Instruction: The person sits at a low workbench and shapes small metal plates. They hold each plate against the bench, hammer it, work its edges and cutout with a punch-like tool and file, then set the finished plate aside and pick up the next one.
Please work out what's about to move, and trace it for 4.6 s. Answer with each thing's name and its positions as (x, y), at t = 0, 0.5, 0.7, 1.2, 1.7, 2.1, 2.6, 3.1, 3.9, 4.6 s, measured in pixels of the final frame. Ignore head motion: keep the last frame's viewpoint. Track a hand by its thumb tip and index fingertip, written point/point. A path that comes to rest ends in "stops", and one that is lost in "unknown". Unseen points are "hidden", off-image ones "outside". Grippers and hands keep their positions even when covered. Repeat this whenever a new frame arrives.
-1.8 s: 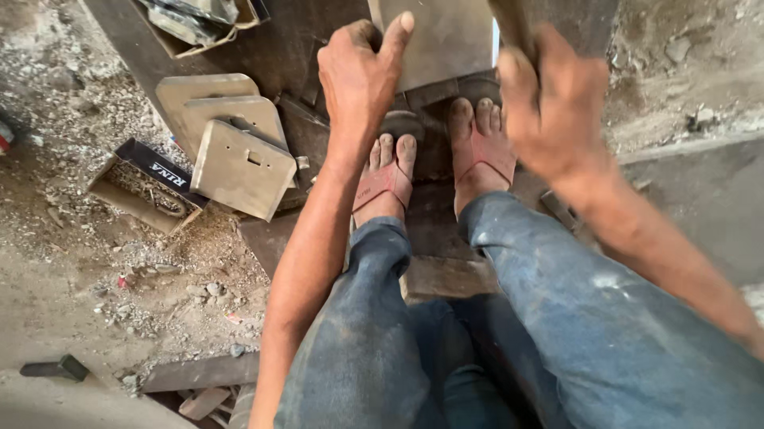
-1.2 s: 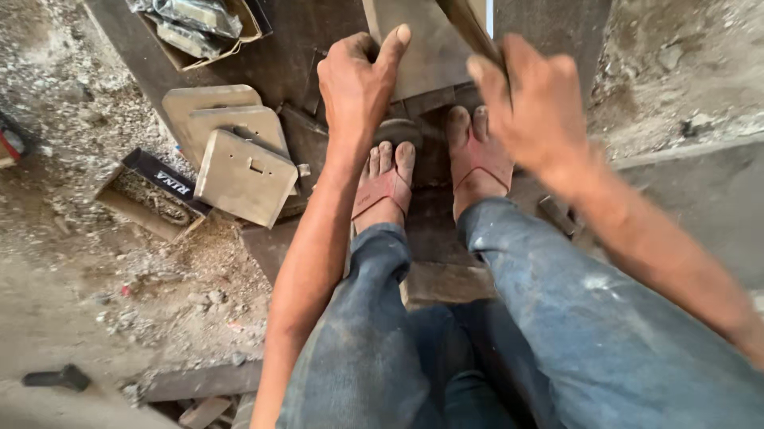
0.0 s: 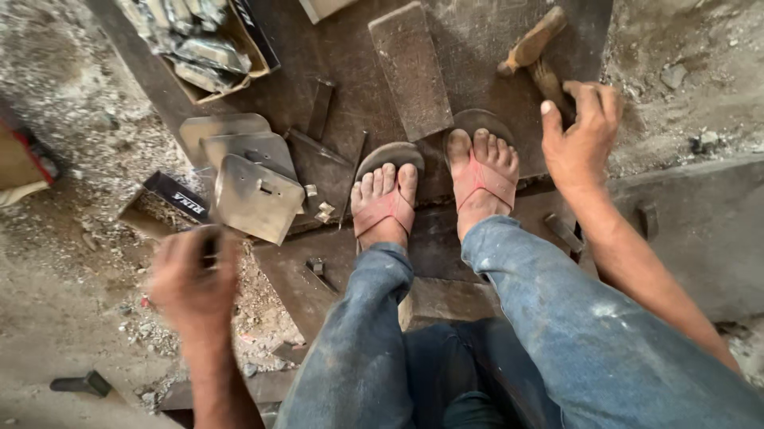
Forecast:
square metal plate with cutout: (328, 7) (328, 7) outside outside (466, 74) (445, 72) (458, 76) (440, 85) (450, 83) (464, 74)
wooden-handled hammer: (543, 74) (543, 78) (539, 81) (540, 84) (561, 95) stops
thin metal punch rod: (352, 179) (352, 179) (352, 179) (352, 179) (352, 179) (360, 136) (299, 148) (271, 156) (312, 99) (501, 147)
left hand: (244, 236)/(225, 235) outside outside outside (438, 162)/(434, 154) (368, 137)/(347, 140) (288, 154)/(269, 151) (317, 125)/(307, 127) (344, 83)/(340, 78) (431, 98)/(434, 82)
right hand: (550, 112)/(567, 95) (543, 108)/(564, 85) (540, 111)/(563, 88) (531, 109)/(560, 81) (464, 81)/(467, 65) (459, 77)/(469, 64) (463, 92)/(482, 64) (450, 94)/(462, 67) (448, 94)/(457, 65) (449, 89)/(458, 60)

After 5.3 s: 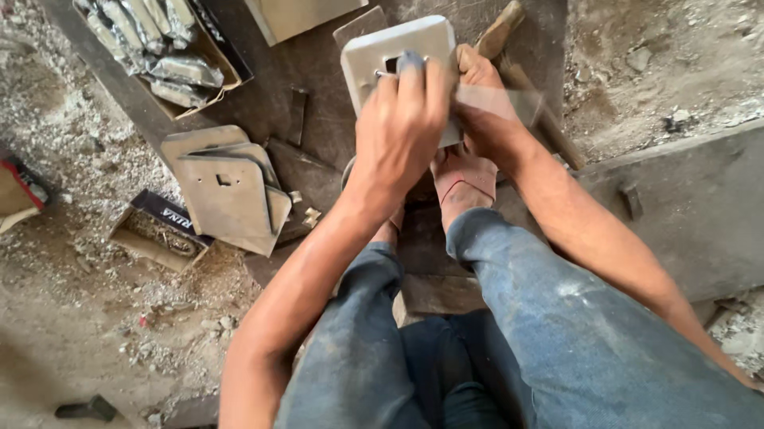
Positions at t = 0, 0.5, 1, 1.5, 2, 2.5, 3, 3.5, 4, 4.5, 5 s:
square metal plate with cutout: (388, 66) (402, 93) (401, 94) (408, 93) (408, 93) (407, 98) (383, 72) (354, 87) (399, 98) (398, 86) (381, 83)
thin metal punch rod: (489, 101) (289, 103) (302, 104) (338, 102) (387, 176) (352, 89) (499, 80) (432, 86) (371, 92) (377, 124) (482, 125)
left hand: (427, 107)/(427, 82) (333, 85)/(335, 77) (341, 85)/(340, 82) (351, 92)/(350, 87) (391, 137)/(397, 111) (386, 78)/(381, 70) (447, 105)/(462, 81) (454, 44)/(459, 23) (390, 76)/(388, 65) (406, 98)/(406, 84) (440, 116)/(457, 86)
right hand: (425, 90)/(433, 72) (423, 94)/(432, 71) (421, 95)/(428, 71) (428, 95)/(437, 70) (428, 95)/(435, 68) (424, 100)/(433, 74) (432, 90)/(439, 87) (430, 101)/(435, 77) (415, 100)/(431, 83) stops

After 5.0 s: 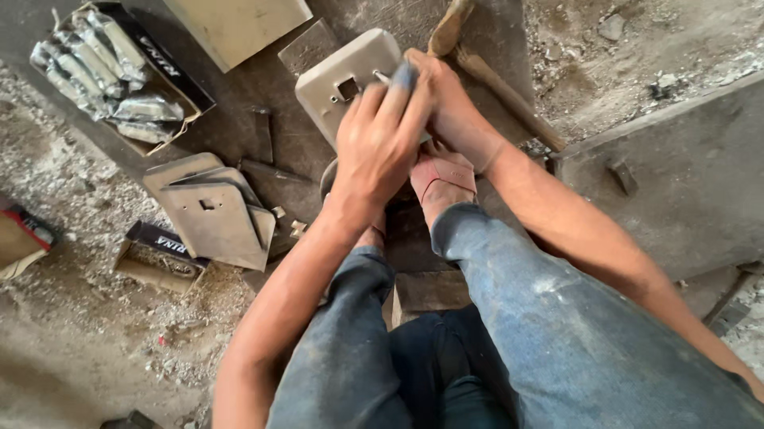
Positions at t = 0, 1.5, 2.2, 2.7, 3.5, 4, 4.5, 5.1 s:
square metal plate with cutout: (349, 89) (349, 130) (271, 197) (319, 81) (333, 75) (335, 78) (335, 76) (361, 64)
wooden-handled hammer: (485, 74) (485, 74) (485, 74) (488, 62) (380, 72) (391, 68) (382, 64) (406, 51)
thin metal punch rod: (442, 125) (281, 136) (183, 208) (251, 99) (262, 87) (264, 88) (263, 86) (296, 67)
left hand: (404, 118)/(415, 86) (316, 163)/(323, 164) (235, 217)/(243, 216) (292, 104)/(298, 123) (301, 87)/(304, 119) (300, 86)/(301, 114) (300, 85)/(299, 118) (316, 75)/(317, 104)
right hand: (391, 97)/(394, 79) (368, 131)/(365, 110) (402, 104)/(400, 99) (492, 85)/(514, 71) (408, 83)/(403, 50) (405, 86)/(403, 57) (402, 83)/(402, 53) (429, 81)/(434, 61)

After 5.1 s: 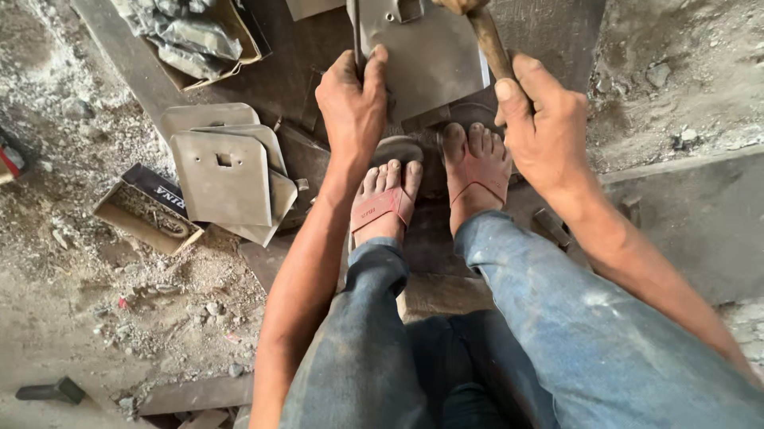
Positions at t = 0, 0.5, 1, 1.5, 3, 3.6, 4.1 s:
wooden-handled hammer: (492, 45) (471, 50) (472, 49) (465, 43) (471, 44) (504, 56) (477, 47)
left hand: (377, 49)/(366, 80) (383, 58)/(370, 83) (386, 57)/(371, 88) (386, 53)/(370, 83) (394, 59)/(385, 69) (380, 48)/(372, 68) (382, 46)/(368, 71)
right hand: (498, 82)/(505, 64) (483, 87)/(485, 56) (487, 80)/(495, 59) (477, 77)/(482, 44) (478, 89)/(489, 64) (503, 112)/(522, 61) (493, 104)/(499, 47)

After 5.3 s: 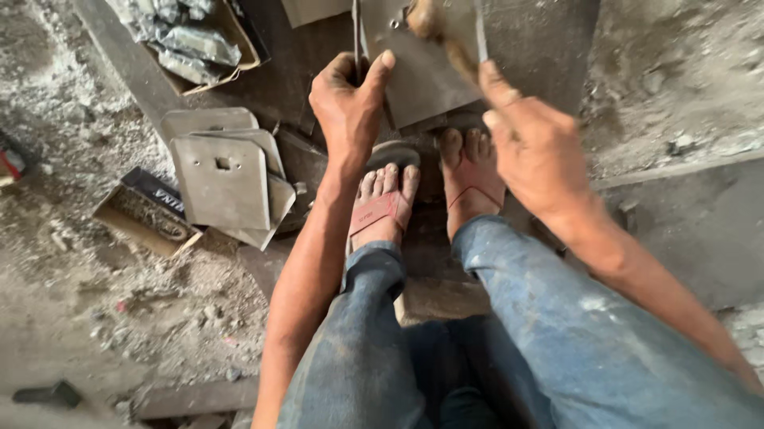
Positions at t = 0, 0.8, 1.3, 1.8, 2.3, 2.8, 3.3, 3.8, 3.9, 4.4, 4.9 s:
wooden-handled hammer: (460, 60) (457, 65) (464, 59) (457, 67) (452, 66) (462, 73) (457, 75) (473, 66) (468, 73) (452, 64) (444, 71)
left hand: (387, 53)/(366, 86) (394, 67)/(375, 90) (390, 54)/(379, 79) (316, 33)/(327, 47) (353, 52)/(348, 57) (385, 54)/(379, 69) (388, 47)/(382, 68) (387, 47)/(381, 70) (386, 49)/(381, 72) (387, 53)/(382, 69) (384, 56)/(383, 71)
right hand: (488, 120)/(489, 73) (488, 120)/(486, 75) (484, 113)/(485, 68) (481, 119)/(480, 76) (477, 121)/(478, 79) (482, 139)/(491, 97) (485, 138)/(494, 93) (493, 123)/(500, 80) (491, 125)/(496, 83) (480, 124)/(484, 76) (470, 130)/(476, 84)

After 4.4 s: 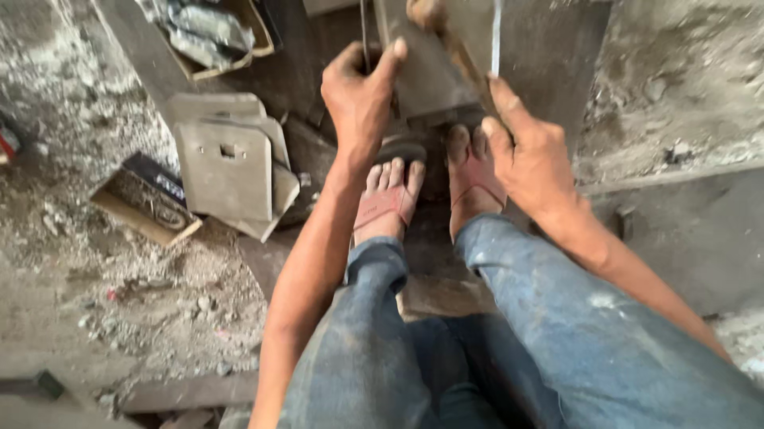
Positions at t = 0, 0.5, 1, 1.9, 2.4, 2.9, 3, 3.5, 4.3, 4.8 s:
square metal plate with cutout: (437, 55) (443, 48) (442, 47) (407, 53) (369, 58) (356, 73) (363, 73) (398, 67) (403, 73) (409, 77)
wooden-handled hammer: (463, 60) (456, 66) (458, 55) (538, 99) (537, 99) (537, 100) (537, 99) (493, 129) (466, 123) (472, 83)
thin metal punch rod: (364, 36) (367, 36) (367, 38) (344, 39) (434, 131) (330, 2) outside outside outside outside
left hand: (398, 45)/(391, 62) (394, 48)/(392, 64) (396, 45)/(391, 65) (381, 80)/(367, 83) (379, 130)/(394, 109) (342, 45)/(317, 11) (351, 42)/(321, 19) (397, 21)/outside (401, 27)/(370, 13) (394, 31)/(372, 23)
right hand: (488, 121)/(495, 73) (479, 126)/(487, 81) (483, 121)/(490, 73) (542, 152)/(563, 127) (538, 146)/(561, 126) (536, 143)/(561, 126) (537, 140)/(560, 127) (504, 162)/(514, 166) (484, 156)/(500, 157) (487, 128)/(505, 140)

